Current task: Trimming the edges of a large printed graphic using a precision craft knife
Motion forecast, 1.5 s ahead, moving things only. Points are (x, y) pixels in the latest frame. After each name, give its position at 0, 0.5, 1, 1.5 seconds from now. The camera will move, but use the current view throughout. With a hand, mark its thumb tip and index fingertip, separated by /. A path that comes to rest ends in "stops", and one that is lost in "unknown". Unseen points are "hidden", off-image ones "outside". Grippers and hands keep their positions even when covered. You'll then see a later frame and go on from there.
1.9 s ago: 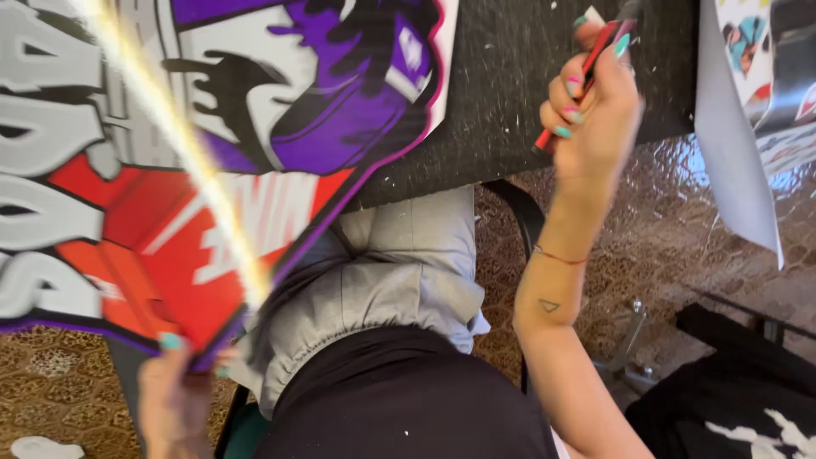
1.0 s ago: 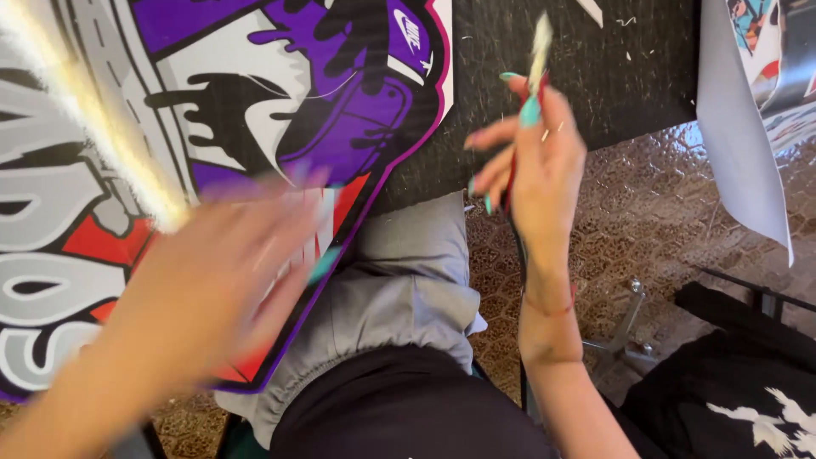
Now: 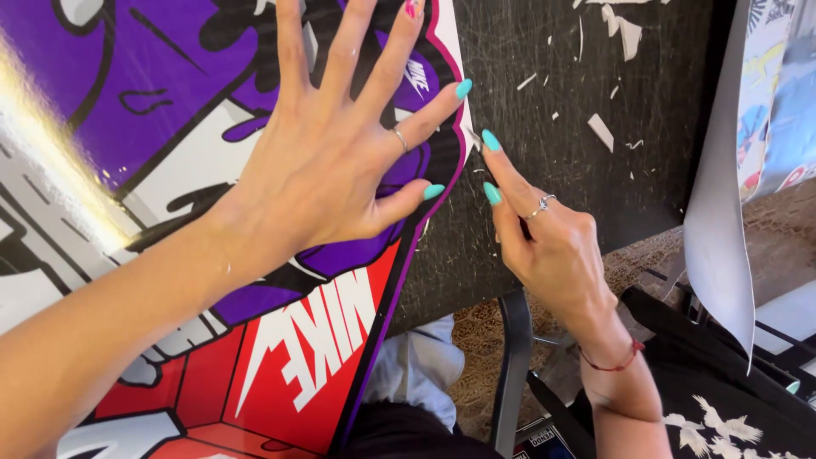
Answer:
large printed sneaker graphic: (185, 172) (196, 175) (202, 178) (202, 180)
red and black craft knife: (497, 179) (497, 180) (500, 180) (514, 173)
right hand: (507, 198)/(490, 150) (510, 199)/(493, 155) (515, 197)/(497, 155) (527, 204)/(495, 148)

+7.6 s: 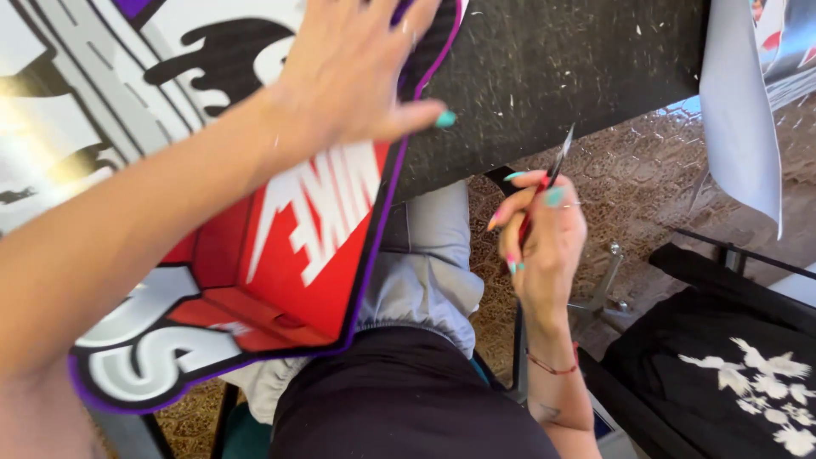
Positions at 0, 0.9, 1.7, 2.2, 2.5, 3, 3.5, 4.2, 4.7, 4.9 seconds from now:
large printed sneaker graphic: hidden (145, 186) hidden hidden hidden (29, 8) (37, 11) (26, 29) stops
red and black craft knife: (544, 185) (381, 256) (183, 234) (206, 221) (201, 219) (180, 248) (197, 236) (200, 238) stops
right hand: (543, 193)/(513, 185) (379, 286)/(357, 242) (235, 233)/(169, 239) (263, 221)/(185, 227) (257, 221)/(181, 226) (234, 255)/(164, 247) (249, 241)/(176, 235) (245, 241)/(181, 235) (255, 239)/(181, 237) (258, 238)/(185, 234)

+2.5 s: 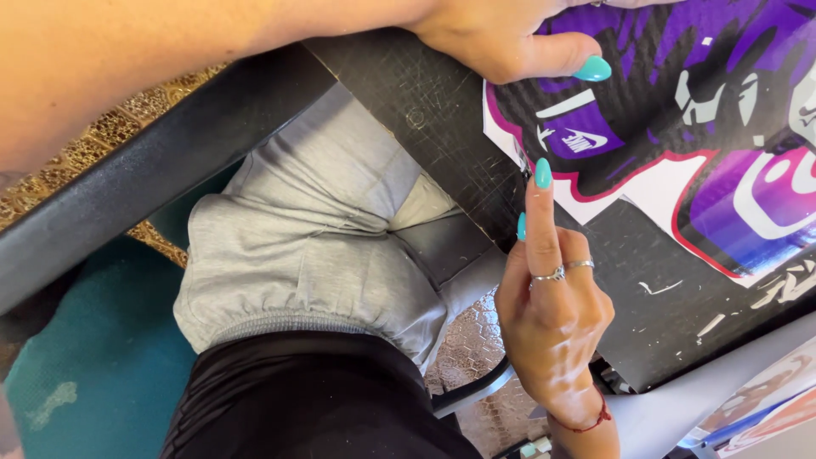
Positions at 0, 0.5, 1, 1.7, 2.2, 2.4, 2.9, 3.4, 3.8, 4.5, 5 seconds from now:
large printed sneaker graphic: hidden outside outside (815, 89) (814, 86) (812, 86) (808, 89) (803, 85) (796, 83) (792, 92) (794, 93)
red and black craft knife: (528, 185) (515, 194) (512, 191) (517, 198) (518, 200) (518, 199) (528, 209) (525, 207) (527, 212) (541, 228) (567, 243)
right hand: (547, 238)/(542, 187) (526, 246)/(531, 192) (518, 236)/(522, 181) (526, 237)/(528, 188) (528, 244)/(529, 191) (529, 245)/(529, 191) (535, 258)/(533, 196) (539, 262)/(531, 201) (539, 265)/(530, 202) (545, 271)/(529, 211) (606, 268)/(537, 213)

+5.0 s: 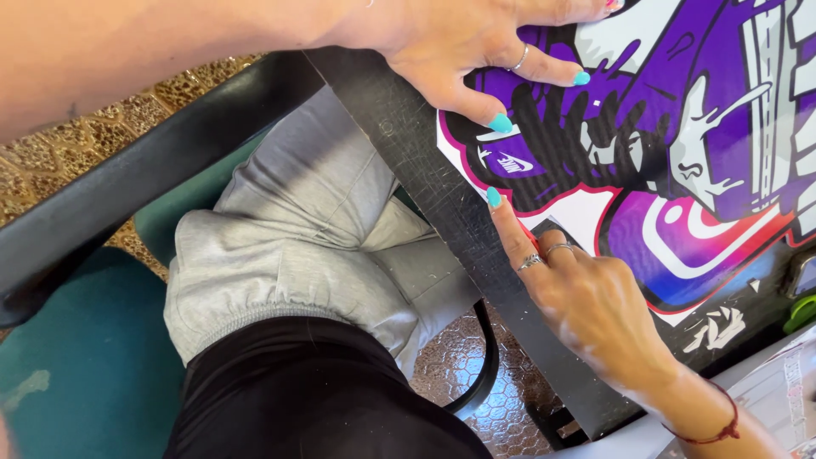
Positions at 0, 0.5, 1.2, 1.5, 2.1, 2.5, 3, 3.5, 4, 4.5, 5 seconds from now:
large printed sneaker graphic: (682, 115) (726, 114) (601, 133) (622, 134) (619, 124) (620, 124) (616, 122) (591, 115) (575, 108) (569, 104) (568, 105)
red and black craft knife: (528, 237) (555, 305) (589, 327) (588, 317) (589, 308) (589, 308) (596, 309) (595, 313) (601, 311) (596, 310) (595, 307)
left hand: (494, 123)/(584, 81) (511, 119)/(589, 76) (564, 260)/(634, 252) (600, 282)/(650, 268) (599, 277)/(650, 263) (601, 277)/(649, 262) (595, 277)/(649, 263) (586, 276)/(644, 264) (581, 275)/(641, 261) stops
right hand: (561, 263)/(504, 207) (543, 314)/(576, 289) (577, 329)/(618, 317) (580, 321)/(610, 301) (580, 316)/(609, 294) (580, 315)/(609, 294) (581, 315)/(621, 296) (583, 317)/(618, 294) (591, 319)/(624, 290) (587, 321)/(618, 292) (584, 315)/(624, 289)

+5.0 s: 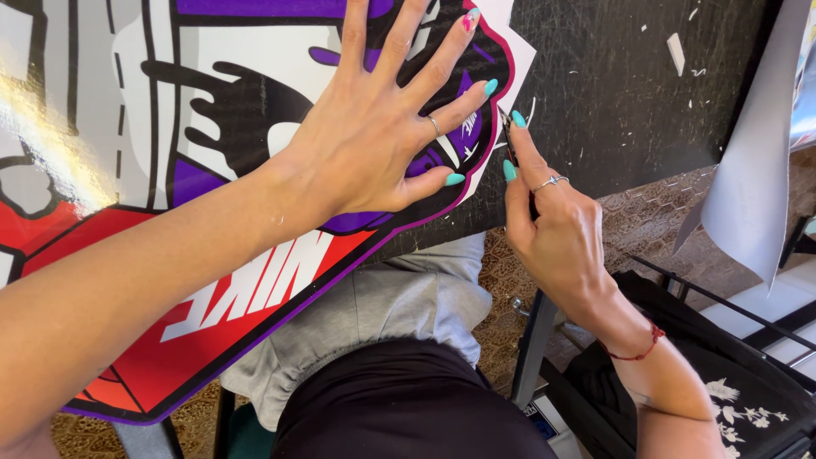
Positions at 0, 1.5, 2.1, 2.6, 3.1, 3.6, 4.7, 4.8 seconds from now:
large printed sneaker graphic: (229, 121) (220, 96) (220, 97) (215, 97) (217, 92) (216, 92) (210, 92) (209, 90)
red and black craft knife: (518, 166) (501, 149) (504, 150) (501, 153) (499, 157) (498, 167) (489, 172) (489, 169)
left hand: (455, 177)/(491, 85) (457, 158)/(505, 60) (458, 157)/(506, 54) (454, 157)/(500, 52) (456, 156)/(502, 50) (455, 156)/(499, 47) (448, 149)/(493, 39) (447, 149)/(495, 37)
right hand: (522, 179)/(520, 122) (505, 166)/(515, 117) (507, 172)/(515, 120) (504, 171)/(514, 121) (503, 177)/(511, 127) (499, 183)/(507, 134) (491, 188)/(498, 136) (491, 187)/(498, 139)

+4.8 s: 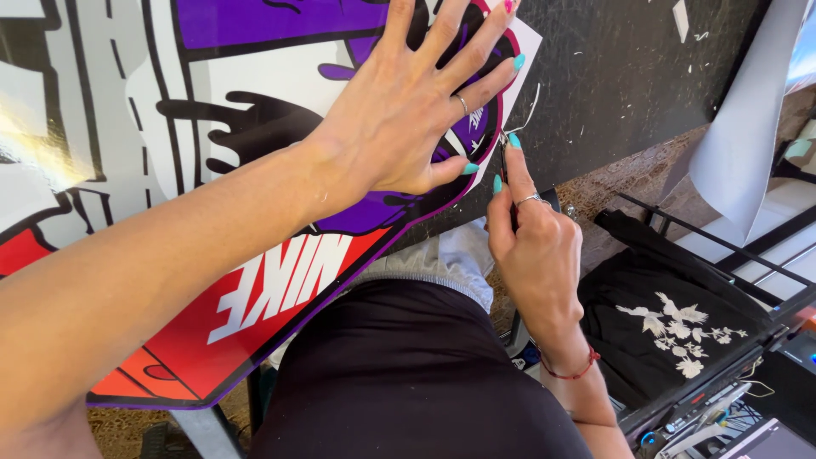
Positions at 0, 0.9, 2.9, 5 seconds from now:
large printed sneaker graphic: (240, 128) (251, 126) (369, 193) (354, 183)
red and black craft knife: (505, 176) (529, 210) (370, 263) (360, 264)
left hand: (467, 163)/(514, 56) (488, 170)/(544, 63) (282, 269)/(265, 206) (293, 255)/(275, 191)
right hand: (507, 191)/(513, 148) (525, 212)/(537, 166) (399, 254)/(352, 261) (392, 274)/(332, 260)

